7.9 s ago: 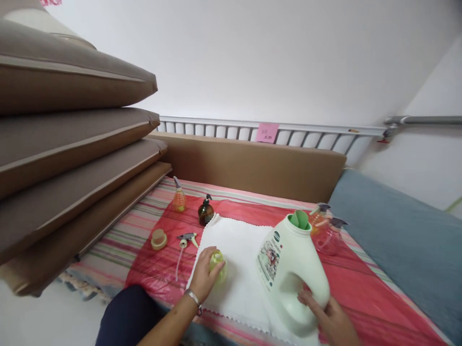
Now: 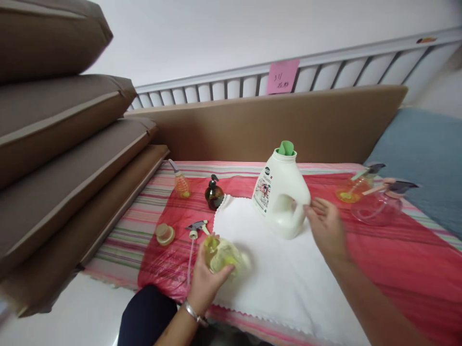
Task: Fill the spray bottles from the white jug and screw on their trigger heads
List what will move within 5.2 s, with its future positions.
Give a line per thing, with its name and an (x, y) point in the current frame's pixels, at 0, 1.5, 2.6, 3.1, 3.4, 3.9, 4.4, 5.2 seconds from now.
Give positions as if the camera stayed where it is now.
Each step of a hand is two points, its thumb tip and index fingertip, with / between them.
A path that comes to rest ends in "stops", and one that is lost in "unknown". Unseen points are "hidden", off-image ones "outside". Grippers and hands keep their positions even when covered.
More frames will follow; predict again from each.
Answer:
round yellow spray bottle: (225, 257) (155, 278) (246, 273) (246, 274) (248, 273) (248, 275) (248, 275) (251, 288)
grey trigger head with pale green nozzle: (198, 228) (220, 222) (328, 233) (254, 248) (258, 246) (253, 251) stops
left hand: (228, 263)/(212, 236) (167, 284)/(155, 259) (256, 289)/(246, 257) (259, 289)/(248, 256) (260, 291)/(248, 256) (262, 290)/(248, 253) (261, 293)/(248, 252) (251, 273)/(253, 258)
right hand: (304, 205)/(312, 199) (212, 225)/(221, 216) (307, 254)/(310, 224) (248, 265)/(249, 246) (251, 263)/(252, 248) (246, 265)/(248, 253) stops

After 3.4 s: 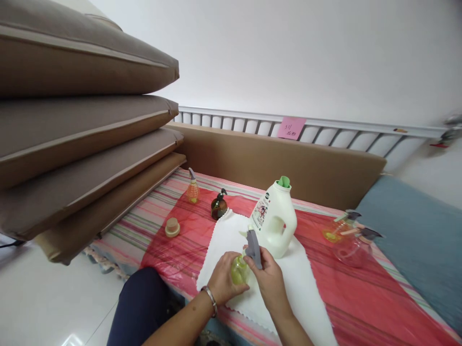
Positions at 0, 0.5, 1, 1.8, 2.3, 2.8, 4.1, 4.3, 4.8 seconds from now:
round yellow spray bottle: (239, 271) (239, 272) (239, 273) (241, 278) (240, 281) (237, 282) (236, 278) stops
grey trigger head with pale green nozzle: (253, 247) (247, 252) (246, 252) (248, 254) (248, 256) (253, 248) stops
left hand: (246, 288)/(242, 257) (248, 287)/(242, 255) (247, 290)/(242, 254) (243, 268)/(246, 256) (239, 270)/(244, 253) (248, 254)/(247, 257) (245, 254)/(244, 258) stops
right hand: (246, 254)/(248, 247) (241, 258)/(243, 252) (241, 260)/(243, 254) (242, 261)/(243, 255) (244, 263)/(242, 255) (240, 259)/(244, 255) (238, 258)/(240, 251) stops

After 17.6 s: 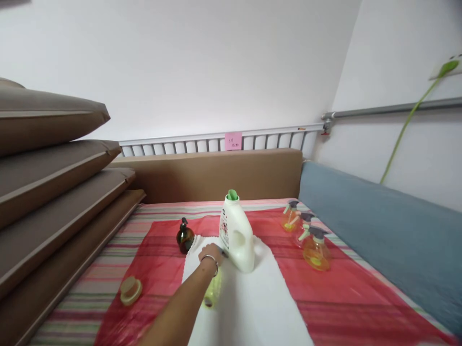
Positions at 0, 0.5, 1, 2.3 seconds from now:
ribbed yellow spray bottle: (212, 289) (204, 297) (206, 319) (227, 313)
grey trigger head: (222, 254) (212, 247) (204, 262) (201, 266)
left hand: (222, 256)/(217, 251) (215, 257)/(212, 255) (206, 277)/(203, 267) (199, 276)/(196, 263)

